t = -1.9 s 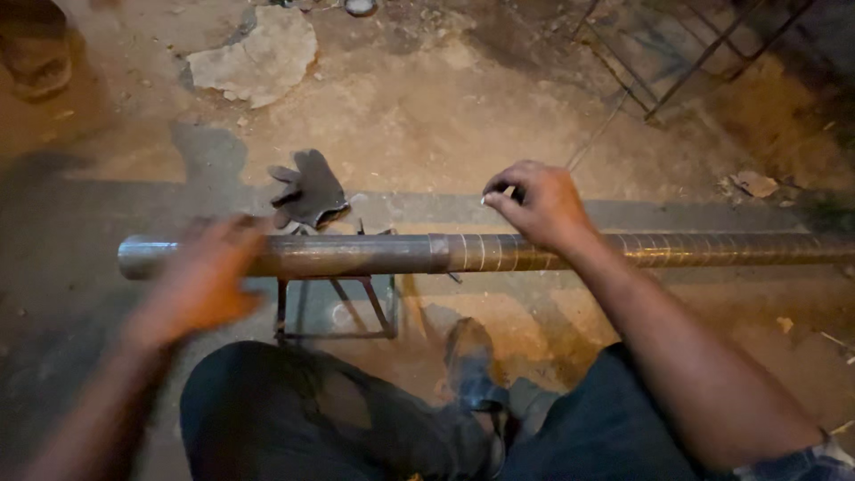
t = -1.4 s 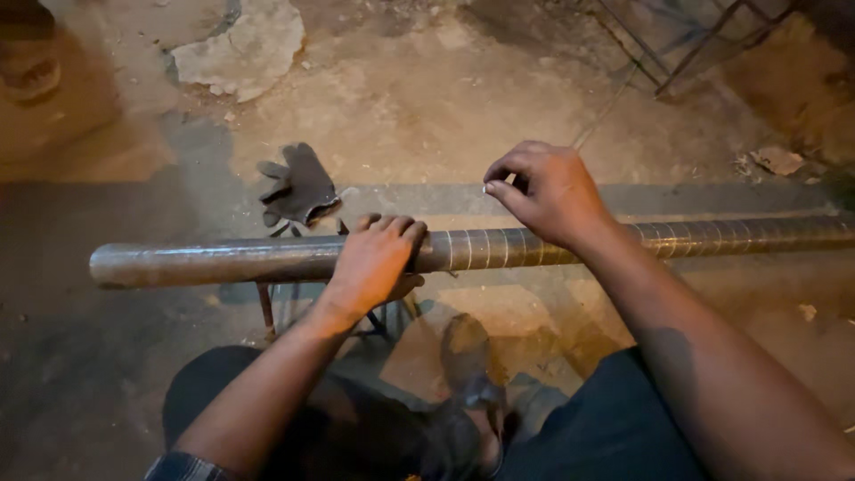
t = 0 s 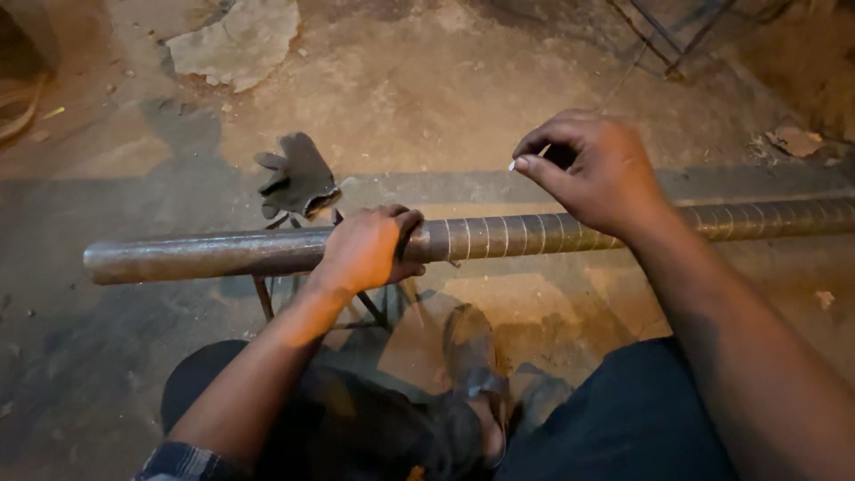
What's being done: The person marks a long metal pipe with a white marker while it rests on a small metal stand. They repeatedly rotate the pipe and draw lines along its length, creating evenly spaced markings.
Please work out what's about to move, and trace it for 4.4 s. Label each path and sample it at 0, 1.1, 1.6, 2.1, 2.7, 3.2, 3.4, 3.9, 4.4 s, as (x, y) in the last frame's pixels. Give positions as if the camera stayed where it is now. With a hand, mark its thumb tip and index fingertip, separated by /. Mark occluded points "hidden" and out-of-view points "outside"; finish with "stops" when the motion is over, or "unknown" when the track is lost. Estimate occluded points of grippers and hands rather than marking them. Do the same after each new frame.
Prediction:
small white chalk marker: (513, 166) (467, 205) (445, 216) (426, 218) hidden hidden hidden hidden hidden
left hand: (419, 273)/(418, 219) (186, 285)/(205, 259) (194, 285)/(212, 260) (197, 286)/(216, 260) (206, 275)/(221, 248) (207, 244)/(212, 228) (214, 267)/(215, 234) (212, 262)/(221, 229) (206, 265)/(215, 244)
right hand: (521, 166)/(523, 155) (469, 203)/(469, 193) (447, 215)/(447, 206) (429, 214)/(430, 208) (428, 214)/(433, 207) stops

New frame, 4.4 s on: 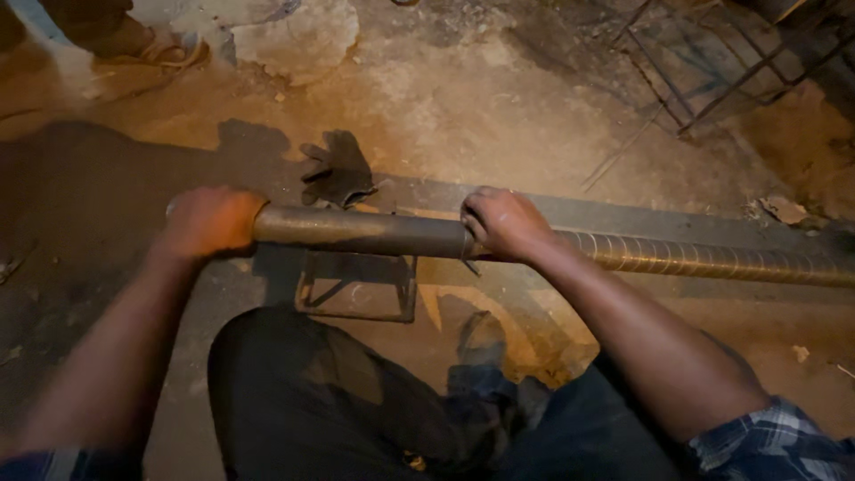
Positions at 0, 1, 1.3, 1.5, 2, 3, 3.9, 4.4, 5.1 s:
left hand: (249, 237)/(260, 219) (245, 239)/(263, 215) (249, 222)/(261, 199) (246, 233)/(259, 210) (250, 220)/(261, 199) (245, 249)/(259, 221) (397, 269)/(416, 217) (458, 247)/(462, 221) (447, 259)/(448, 241)
right hand: (466, 219)/(470, 215) (463, 224)/(467, 218) (463, 221)/(467, 216) (464, 224)/(469, 219) (461, 220)/(465, 216) (465, 226)/(470, 220) (522, 196)/(522, 187) (478, 289)/(480, 288) (476, 289)/(478, 286)

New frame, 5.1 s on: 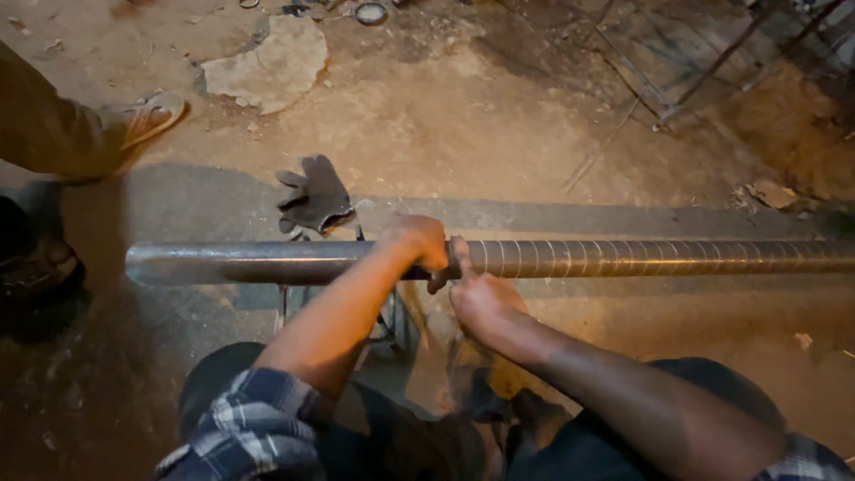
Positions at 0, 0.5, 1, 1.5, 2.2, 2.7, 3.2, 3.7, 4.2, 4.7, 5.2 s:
left hand: (428, 276)/(430, 256) (423, 269)/(431, 239) (406, 287)/(411, 242) (416, 287)/(420, 246) (427, 282)/(413, 252) (427, 283)/(416, 250) (419, 289)/(419, 243) (423, 286)/(420, 243) (418, 288)/(419, 249) (424, 290)/(414, 253) (424, 276)/(415, 252)

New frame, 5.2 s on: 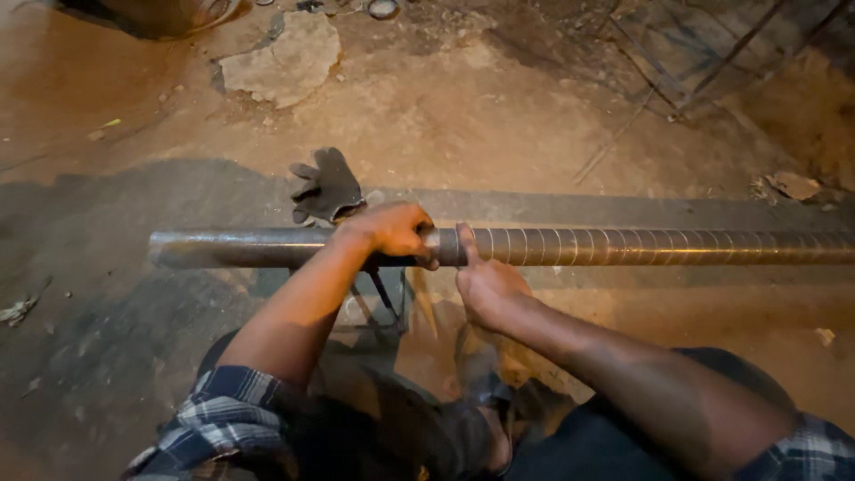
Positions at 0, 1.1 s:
left hand: (433, 266)/(424, 242) (423, 314)/(424, 288)
right hand: (476, 294)/(476, 276) (486, 291)/(491, 289)

